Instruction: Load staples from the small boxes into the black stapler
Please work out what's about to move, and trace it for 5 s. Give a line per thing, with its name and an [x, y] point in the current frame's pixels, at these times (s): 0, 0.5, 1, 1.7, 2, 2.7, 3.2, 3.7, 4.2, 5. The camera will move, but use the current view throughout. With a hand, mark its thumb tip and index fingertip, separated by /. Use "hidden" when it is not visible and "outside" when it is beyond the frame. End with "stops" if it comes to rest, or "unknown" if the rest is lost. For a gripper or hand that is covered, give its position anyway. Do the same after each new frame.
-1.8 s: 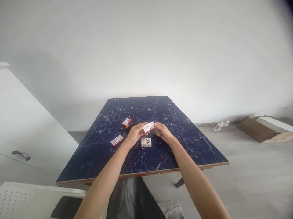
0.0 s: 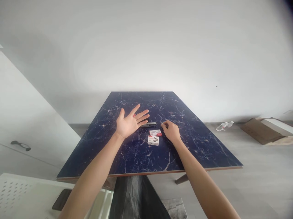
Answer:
left hand: [124, 107]/[141, 105] [135, 111]/[137, 117] [131, 114]/[132, 112] [134, 116]/[135, 114] [134, 117]/[135, 114] [136, 118]/[138, 116] stops
right hand: [163, 124]/[163, 125] [161, 113]/[161, 112] [152, 125]/[151, 123] stops

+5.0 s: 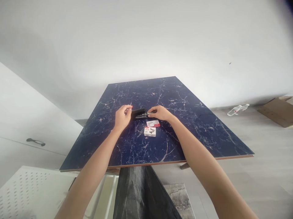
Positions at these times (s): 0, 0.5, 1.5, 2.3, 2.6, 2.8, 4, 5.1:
red and white staple box: [153, 123] [153, 123] [153, 123] [153, 123] [153, 123] [153, 123] [153, 123] [147, 120]
red and white staple box: hidden hidden hidden hidden [114, 130] [114, 130] [145, 124] [137, 120]
left hand: [131, 109]/[133, 108] [131, 109]/[134, 108] [131, 110]/[134, 108] [134, 120]/[135, 110] [137, 120]/[137, 110] [142, 121]/[141, 113] [154, 129]/[151, 117] [131, 117]/[131, 113]
right hand: [149, 116]/[148, 113] [150, 114]/[149, 113] [150, 114]/[148, 114] [153, 117]/[150, 106] [148, 117]/[144, 106] [146, 116]/[142, 105] [160, 110]/[154, 110] [147, 127]/[150, 118]

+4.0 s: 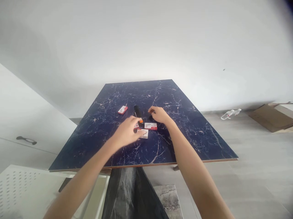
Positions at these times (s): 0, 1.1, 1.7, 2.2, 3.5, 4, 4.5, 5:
red and white staple box: [151, 126] [140, 122] [133, 122] hidden hidden hidden hidden hidden
red and white staple box: [123, 110] [123, 114] [123, 113] [131, 119] [131, 121] stops
red and white staple box: [136, 126] [129, 122] hidden hidden hidden hidden hidden hidden
white box with black picture: [143, 133] [143, 133] [143, 133] [143, 133] [121, 131] [128, 114] [132, 116] [132, 115]
left hand: [145, 131]/[144, 119] [125, 118]/[126, 114] [125, 117]/[127, 106] [136, 126]/[136, 113] [119, 136]/[125, 116] [125, 109]/[129, 107] [130, 133]/[131, 109] [133, 130]/[131, 107]
right hand: [153, 112]/[148, 112] [138, 130]/[142, 121] [132, 128]/[132, 121] [140, 117]/[143, 117] [138, 117]/[142, 119] [138, 117]/[141, 119] [139, 117]/[142, 119] [138, 120]/[142, 119]

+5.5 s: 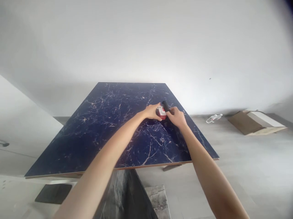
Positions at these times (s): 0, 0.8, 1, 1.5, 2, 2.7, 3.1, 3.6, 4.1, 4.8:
black stapler with orange tip: [167, 108] [175, 110] [175, 110] [175, 110] [175, 110] [175, 110] [175, 110] [175, 110] [164, 108] [96, 111]
red and white staple box: [162, 114] [174, 114] [174, 114] [174, 114] [174, 114] [174, 114] [174, 114] [169, 113] [163, 113] hidden
white box with black picture: [159, 111] [170, 109] [170, 109] [170, 109] [170, 109] [170, 109] [170, 109] [170, 109] [161, 108] [100, 108]
left hand: [162, 122]/[161, 104] [136, 106]/[137, 106] [133, 107]/[134, 107] [107, 99]/[109, 103] [118, 98]/[121, 104] [133, 112]/[133, 108] [132, 111]/[133, 108] [120, 117]/[124, 114] [113, 115]/[117, 112] [97, 109]/[100, 109]
right hand: [167, 115]/[169, 113] [146, 107]/[144, 106] [133, 108]/[133, 109] [161, 100]/[156, 105] [152, 101]/[148, 104] [133, 113]/[133, 108] [134, 113]/[133, 108] [174, 104]/[178, 98] [167, 109]/[169, 108] [100, 112]/[109, 107]

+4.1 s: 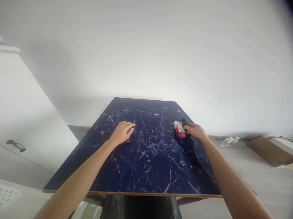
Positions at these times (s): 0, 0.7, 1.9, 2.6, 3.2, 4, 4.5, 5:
black stapler with orange tip: [185, 126] [121, 124] [123, 124] [123, 125] [123, 125] [129, 121] stops
red and white staple box: [180, 130] hidden [115, 125] [110, 118] [117, 117] [128, 114] [137, 124] [139, 125]
white box with black picture: [177, 125] [120, 121] stops
left hand: [133, 128]/[136, 125] [117, 122]/[118, 122] [114, 125]/[115, 123] [109, 120]/[109, 116] [114, 121]/[116, 119] [125, 118]/[125, 113] [133, 126]/[135, 123] [134, 128]/[135, 125]
right hand: [185, 127]/[185, 125] [120, 124]/[127, 120] [131, 118]/[129, 116] [133, 120]/[128, 118] [133, 120]/[129, 119] [139, 121]/[139, 120] unknown

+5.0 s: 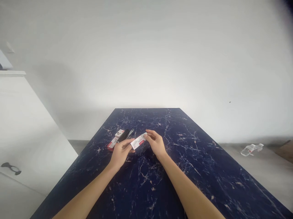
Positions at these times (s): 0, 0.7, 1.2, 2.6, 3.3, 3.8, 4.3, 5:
red and white staple box: [139, 141] [137, 142] [136, 142] [138, 141] [131, 136] [122, 136] [113, 136] [129, 155]
left hand: [133, 144]/[135, 139] [132, 142]/[133, 140] [132, 142]/[133, 139] [133, 143]/[135, 139] [125, 138]/[125, 133] [111, 140]/[112, 142] [114, 138]/[113, 141] [123, 146]/[123, 141]
right hand: [145, 135]/[145, 132] [144, 136]/[144, 134] [145, 136]/[144, 133] [146, 136]/[143, 136] [136, 145]/[142, 130] [135, 151]/[132, 146] [134, 153]/[130, 150] [131, 130]/[130, 128]

